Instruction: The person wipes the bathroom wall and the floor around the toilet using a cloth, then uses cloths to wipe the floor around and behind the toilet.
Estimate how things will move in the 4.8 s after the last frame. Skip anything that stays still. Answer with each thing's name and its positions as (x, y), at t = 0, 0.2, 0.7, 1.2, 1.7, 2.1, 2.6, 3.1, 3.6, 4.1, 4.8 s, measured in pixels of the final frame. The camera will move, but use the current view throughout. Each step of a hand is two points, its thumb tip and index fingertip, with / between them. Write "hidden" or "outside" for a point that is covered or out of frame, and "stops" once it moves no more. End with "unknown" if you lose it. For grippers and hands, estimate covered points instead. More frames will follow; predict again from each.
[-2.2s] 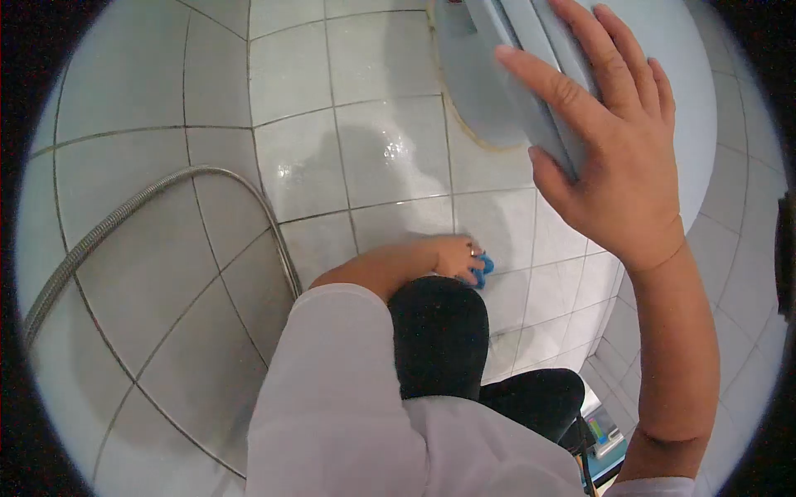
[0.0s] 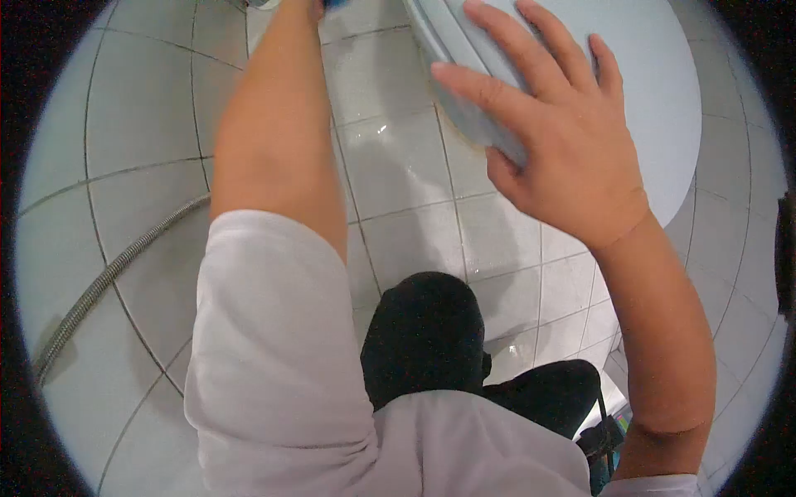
blue cloth: (333, 4) (420, 102) (465, 202) (419, 143) (388, 42) (289, 210) (287, 52) (346, 144) (371, 60) (418, 71) (410, 178)
metal shower hose: (187, 206) (187, 206) (187, 206) (187, 206) (187, 206) (187, 206) (186, 70) (228, 191) stops
left hand: outside (422, 110)/(415, 84) (443, 207)/(456, 209) (402, 166)/(415, 153) (374, 50)/(374, 44) (302, 219)/(281, 210) (283, 68)/(263, 58) (340, 162)/(324, 143) (376, 78)/(363, 63) (406, 68)/(408, 60) (391, 187)/(401, 174)
right hand: (518, 139)/(472, 69) (516, 161)/(475, 85) (519, 134)/(469, 64) (528, 135)/(449, 64) (527, 136)/(448, 69) (516, 134)/(443, 66) unknown

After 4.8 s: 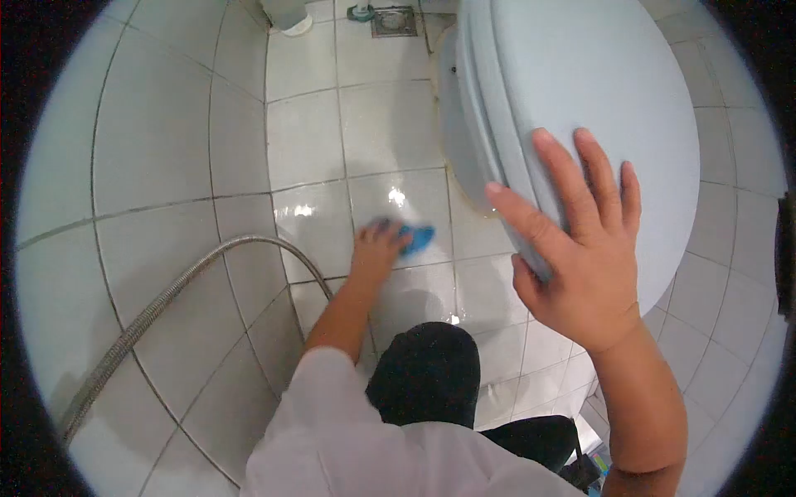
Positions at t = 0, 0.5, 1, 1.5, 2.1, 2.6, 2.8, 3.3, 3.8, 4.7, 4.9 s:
blue cloth: (415, 239) (413, 122) (417, 196) (365, 144) (355, 186) (365, 194) (378, 190) (411, 38) (437, 97) (388, 26) (301, 85)
left hand: (396, 245)/(407, 234) (397, 140)/(406, 123) (402, 207)/(410, 198) (360, 123)/(362, 111) (344, 177)/(343, 157) (351, 205)/(362, 191) (367, 202)/(381, 189) (404, 40)/(398, 30) (429, 103)/(434, 97) (394, 36)/(385, 31) (308, 85)/(291, 83)
right hand: (550, 255)/(505, 193) (558, 258)/(515, 201) (554, 254)/(509, 200) (571, 262)/(566, 207) (546, 258)/(522, 201) (596, 157)/(596, 55) (596, 156)/(584, 57) (615, 162)/(594, 64) (618, 167)/(598, 70) (617, 163)/(597, 73) (620, 157)/(600, 63)

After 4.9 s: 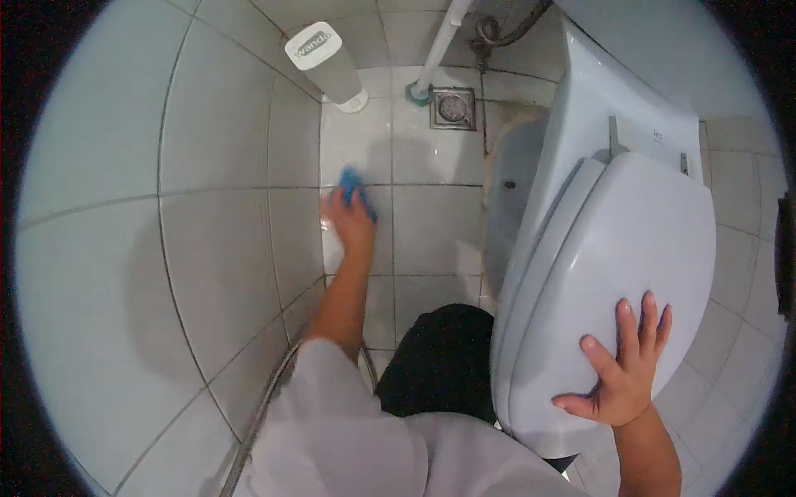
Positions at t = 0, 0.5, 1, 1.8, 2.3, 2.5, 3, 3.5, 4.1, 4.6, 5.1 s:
blue cloth: (352, 188) (409, 111) (342, 152) (466, 173) (463, 79) (470, 65) (472, 68) (458, 295) (427, 235) (460, 92) (428, 223)
left hand: (358, 190)/(342, 182) (410, 124)/(403, 110) (359, 161)/(342, 150) (455, 185)/(460, 171) (472, 59)/(465, 50) (478, 47)/(467, 35) (482, 42)/(466, 38) (436, 290)/(452, 279) (405, 251)/(426, 242) (447, 100)/(451, 86) (457, 171)/(472, 172)

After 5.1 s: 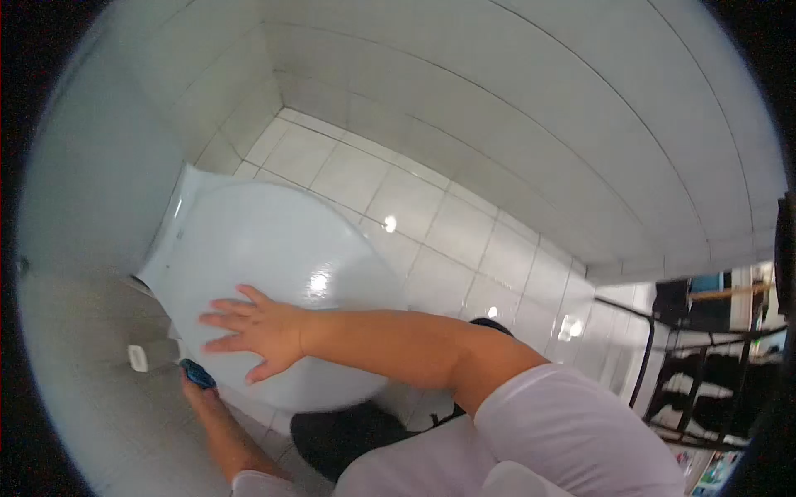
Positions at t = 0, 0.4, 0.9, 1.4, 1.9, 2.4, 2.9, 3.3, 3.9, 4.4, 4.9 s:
blue cloth: (198, 374) (182, 443) (511, 368) (681, 313) hidden hidden hidden hidden hidden hidden hidden
gray cloth: hidden hidden hidden hidden (744, 396) (642, 480) (702, 384) (717, 378) (576, 350) (535, 303) (512, 254)
left hand: (180, 350)/(190, 337) (159, 423)/(171, 420) (522, 359)/(468, 304) (678, 314)/(673, 262) unknown
right hand: (253, 378)/(209, 346) (574, 380)/(557, 353) (647, 396)/(642, 372) (718, 445)/(723, 443) (735, 394)/(738, 378) (641, 473)/(638, 462) (691, 399)/(690, 379) (708, 394)/(713, 368) (646, 377)/(641, 363) (595, 288)/(589, 282) (556, 289)/(553, 283)

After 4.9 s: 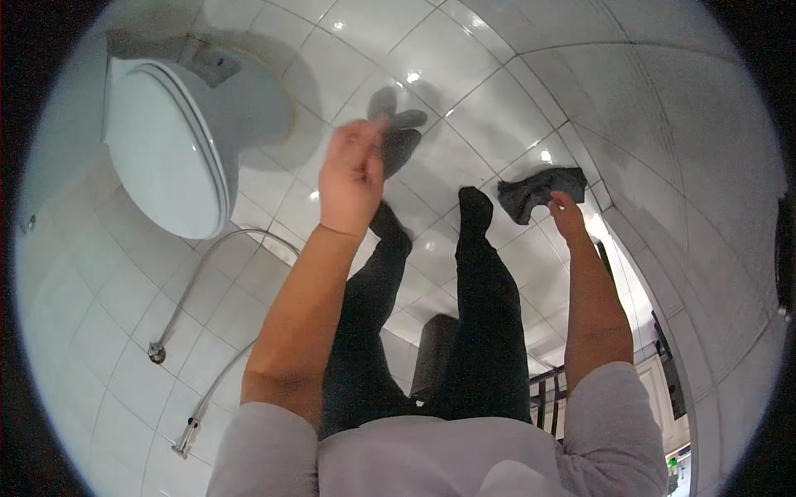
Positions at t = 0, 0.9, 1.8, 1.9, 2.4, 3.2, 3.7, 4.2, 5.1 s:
gray cloth: (396, 129) (313, 96) (328, 136) (318, 91) (402, 98) (437, 85) (334, 89) (309, 146) (298, 145)
dark charcoal cloth: (540, 191) (490, 61) outside outside outside outside outside outside (377, 31)
left hand: (379, 145)/(389, 125) (213, 103)/(181, 85) (219, 118)/(203, 91) (219, 117)/(202, 90) (217, 120)/(198, 97) (216, 119)/(199, 89) (213, 126)/(198, 98) (219, 111)/(206, 87) (337, 135)/(332, 118)
right hand: (549, 200)/(552, 190) (491, 57)/(490, 45) (324, 135)/(313, 134) (314, 75)/(302, 63) (441, 116)/(431, 93) (466, 115)/(453, 94) (348, 104)/(332, 92) (330, 146)/(316, 144) (368, 56)/(359, 40)

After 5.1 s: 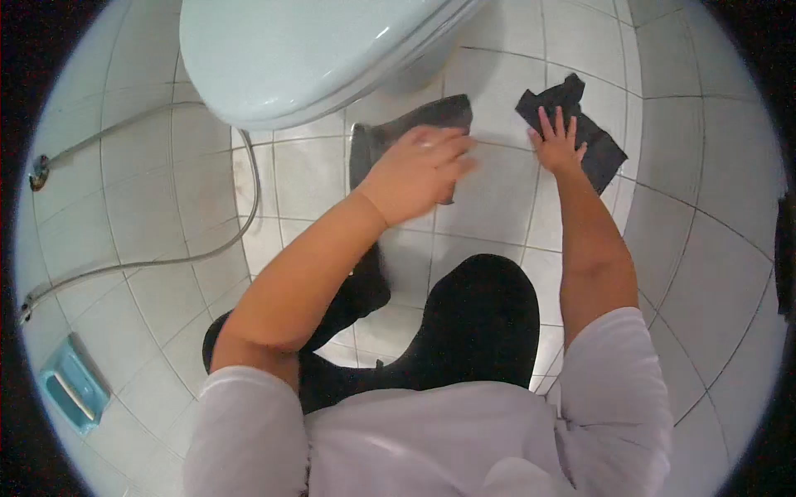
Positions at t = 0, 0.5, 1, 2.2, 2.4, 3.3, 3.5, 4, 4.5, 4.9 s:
gray cloth: (400, 134) (410, 154) (382, 166) (291, 184) (282, 108) (271, 59) (245, 49) (273, 35) (328, 16) (327, 76)
dark charcoal cloth: (572, 129) (555, 137) (356, 137) hidden hidden hidden hidden hidden hidden hidden
left hand: (450, 180)/(472, 162) (396, 200)/(391, 177) (340, 170)/(357, 149) (311, 200)/(308, 182) (301, 110)/(295, 95) (268, 50)/(269, 49) (224, 50)/(225, 46) (282, 34)/(271, 30) (351, 22)/(353, 6) (352, 97)/(355, 76)
right hand: (530, 129)/(541, 107) (530, 115)/(531, 103) (267, 12)/outside (272, 17)/outside (263, 17)/outside unknown

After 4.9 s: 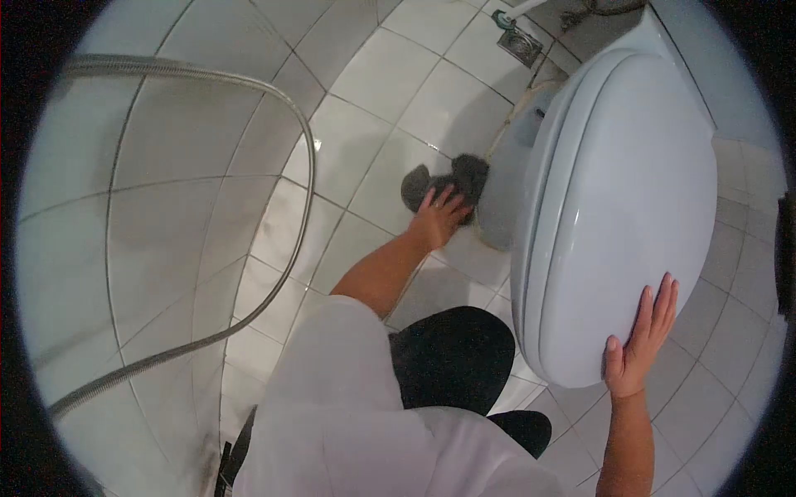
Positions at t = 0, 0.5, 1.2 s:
gray cloth: (446, 185) (418, 154) (354, 159)
left hand: (455, 221)/(468, 203) (393, 116)/(394, 99) (377, 174)/(368, 152)

